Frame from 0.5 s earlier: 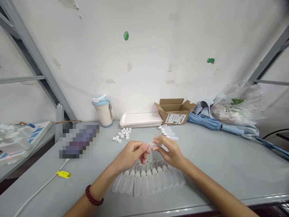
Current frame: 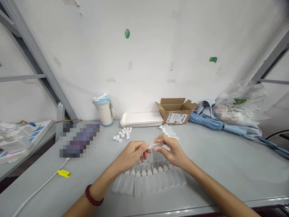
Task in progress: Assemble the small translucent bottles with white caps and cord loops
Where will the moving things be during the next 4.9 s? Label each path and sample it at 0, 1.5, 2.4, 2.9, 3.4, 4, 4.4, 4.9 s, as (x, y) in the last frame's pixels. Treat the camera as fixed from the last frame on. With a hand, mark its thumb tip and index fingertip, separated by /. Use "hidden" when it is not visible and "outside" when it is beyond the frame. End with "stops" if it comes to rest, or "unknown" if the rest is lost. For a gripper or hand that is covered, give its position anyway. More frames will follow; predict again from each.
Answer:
small translucent bottle with cord loop: (156, 145) (174, 140) (175, 141) stops
small translucent bottle with cord loop: hidden (150, 154) (150, 154) (151, 154) (157, 141) (153, 144) stops
small white cap: (149, 146) (168, 140) (169, 141) (170, 141) hidden hidden hidden hidden
small white cap: hidden hidden hidden (128, 136) (133, 133) (145, 141) (148, 142) (147, 142)
left hand: (150, 143)/(149, 156) (130, 138)/(130, 136) (127, 138)/(129, 137) (125, 138)/(131, 137) (133, 135)/(135, 132) (147, 141)/(147, 143) (149, 143)/(150, 141) (148, 144)/(147, 135)
right hand: (154, 147)/(156, 145) (174, 143)/(176, 139) (164, 141)/(161, 139) (154, 155)/(150, 160) (155, 146)/(152, 149) (154, 145)/(151, 150) (155, 142)/(156, 143) (154, 143)/(156, 143)

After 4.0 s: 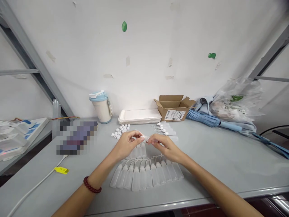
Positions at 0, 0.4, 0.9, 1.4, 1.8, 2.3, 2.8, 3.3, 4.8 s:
small translucent bottle with cord loop: (151, 140) (153, 139) (152, 140) (153, 140) (153, 142) (154, 144) (154, 142) (153, 140) (171, 137)
small white cap: (143, 137) (146, 138) (145, 139) (147, 140) (148, 141) (149, 144) (149, 142) (148, 141) (167, 137)
left hand: (145, 137)/(145, 139) (147, 139)/(148, 137) (146, 140)/(145, 131) (147, 141)/(149, 140) (149, 142)/(149, 149) (150, 144)/(148, 153) (150, 142)/(147, 150) (146, 136)/(147, 147) (122, 136)/(123, 135)
right hand: (152, 141)/(149, 146) (153, 138)/(154, 139) (152, 139)/(154, 139) (152, 138)/(154, 138) (152, 140)/(154, 141) (152, 137)/(155, 142) (153, 136)/(156, 144) (153, 139)/(151, 139) (173, 135)/(174, 135)

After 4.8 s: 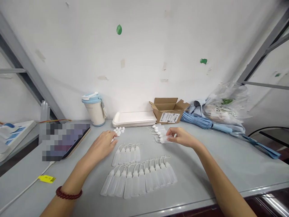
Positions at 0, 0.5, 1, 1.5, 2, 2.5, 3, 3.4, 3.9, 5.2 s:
small translucent bottle with cord loop: (138, 154) (138, 154) (138, 154) (138, 154) (139, 154) (147, 144) (147, 148) (152, 144) (148, 146) (146, 143)
small white cap: hidden (112, 139) (117, 141) (117, 142) (121, 140) (133, 139) (138, 141) (141, 144) stops
left hand: (116, 139)/(117, 138) (111, 139)/(114, 138) (115, 142)/(117, 141) (117, 142)/(116, 144) (120, 141)/(119, 143) (135, 140)/(134, 141) (141, 141)/(140, 143) (142, 144)/(142, 147) (144, 147)/(142, 153) (145, 147)/(144, 149)
right hand: (168, 138)/(168, 137) (170, 146)/(171, 144) (171, 143)/(172, 139) (145, 154)/(139, 152) (141, 158)/(137, 160) (147, 148)/(142, 149) (148, 152)/(145, 157) (148, 145)/(149, 148) (151, 145)/(151, 145) (149, 138)/(147, 141)

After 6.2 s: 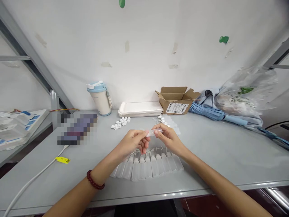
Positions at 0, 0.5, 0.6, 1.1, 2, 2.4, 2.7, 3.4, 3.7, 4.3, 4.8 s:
small translucent bottle with cord loop: (154, 132) (153, 134) (153, 133) (157, 137) (164, 112) (166, 115) stops
small translucent bottle with cord loop: (137, 145) (137, 145) (137, 145) (137, 145) (137, 145) (137, 145) (137, 145) (145, 137) (151, 133) (146, 132) (148, 132)
small white cap: (148, 133) (148, 136) (148, 135) (153, 140) (159, 113) (160, 117) stops
small white cap: hidden hidden hidden hidden (113, 129) (116, 128) (118, 127) (131, 129) (136, 128) (140, 131) (142, 132)
left hand: (150, 130)/(150, 142) (152, 135)/(150, 143) (151, 133)/(150, 143) (156, 141)/(150, 151) (111, 131)/(115, 131) unknown
right hand: (154, 131)/(151, 133) (154, 130)/(153, 136) (154, 130)/(153, 134) (156, 127)/(158, 139) (165, 113)/(162, 113) (168, 115)/(164, 112) (149, 129)/(144, 130) (146, 137)/(143, 136) (149, 134)/(147, 134) (149, 129)/(149, 131) (149, 129)/(149, 130)

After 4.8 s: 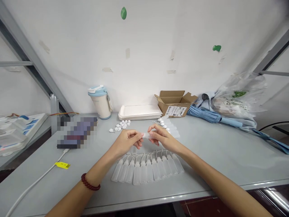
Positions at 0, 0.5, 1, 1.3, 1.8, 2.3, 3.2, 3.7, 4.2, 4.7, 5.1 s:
small translucent bottle with cord loop: (149, 135) (151, 135) (150, 132) (150, 133) (150, 134) (152, 131) (170, 119) stops
small translucent bottle with cord loop: (134, 147) (134, 147) (134, 147) (134, 147) (134, 147) (134, 147) (134, 147) (134, 147) (136, 146) (145, 140) (151, 139)
small white cap: (144, 135) (145, 135) (144, 132) (144, 134) (145, 135) (148, 133) (164, 118) stops
small white cap: hidden hidden hidden hidden hidden hidden (116, 131) (126, 128) (133, 129) (141, 131) (142, 133)
left hand: (146, 134)/(144, 140) (147, 133)/(146, 143) (146, 132)/(144, 138) (145, 132)/(144, 140) (146, 133)/(146, 144) (144, 136)/(143, 138) (113, 133)/(117, 131) (127, 129)/(127, 129) (136, 131)/(135, 132) (140, 130)/(141, 129) (142, 133)/(142, 132)
right hand: (150, 132)/(150, 133) (150, 129)/(151, 132) (148, 133)/(149, 132) (148, 133)/(149, 133) (150, 130)/(149, 133) (154, 125)/(156, 131) (169, 121)/(167, 120) (142, 147)/(135, 144) (139, 149)/(137, 152) (145, 144)/(142, 145) (151, 141)/(148, 145)

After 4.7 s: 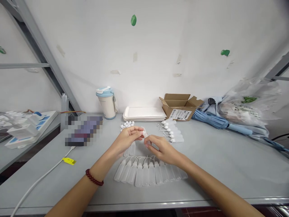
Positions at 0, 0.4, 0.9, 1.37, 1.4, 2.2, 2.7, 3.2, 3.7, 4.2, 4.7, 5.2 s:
small translucent bottle with cord loop: (149, 142) (154, 141) (154, 139) (151, 136) (151, 136) (153, 134) (153, 137) (152, 135) (153, 136) (153, 138) (152, 139) (168, 122)
small white cap: (144, 133) (145, 135) (147, 136) (145, 135) (145, 135) (147, 134) (148, 138) (147, 136) (148, 135) (148, 139) (148, 139) (163, 122)
left hand: (144, 131)/(144, 130) (146, 134)/(146, 133) (147, 134)/(147, 135) (147, 136)/(146, 136) (147, 136)/(147, 136) (149, 135)/(148, 141) (150, 139)/(148, 144) (149, 134)/(146, 144) (149, 134)/(148, 143) (151, 142)/(149, 143) (149, 137)/(144, 149) (127, 129)/(128, 127)
right hand: (148, 145)/(145, 146) (154, 143)/(151, 147) (154, 143)/(155, 141) (153, 132)/(154, 134) (154, 132)/(154, 134) (156, 130)/(155, 134) (155, 131)/(155, 137) (152, 136)/(151, 137) (153, 133)/(152, 138) (153, 132)/(160, 141) (152, 133)/(159, 143) (167, 123)/(165, 121)

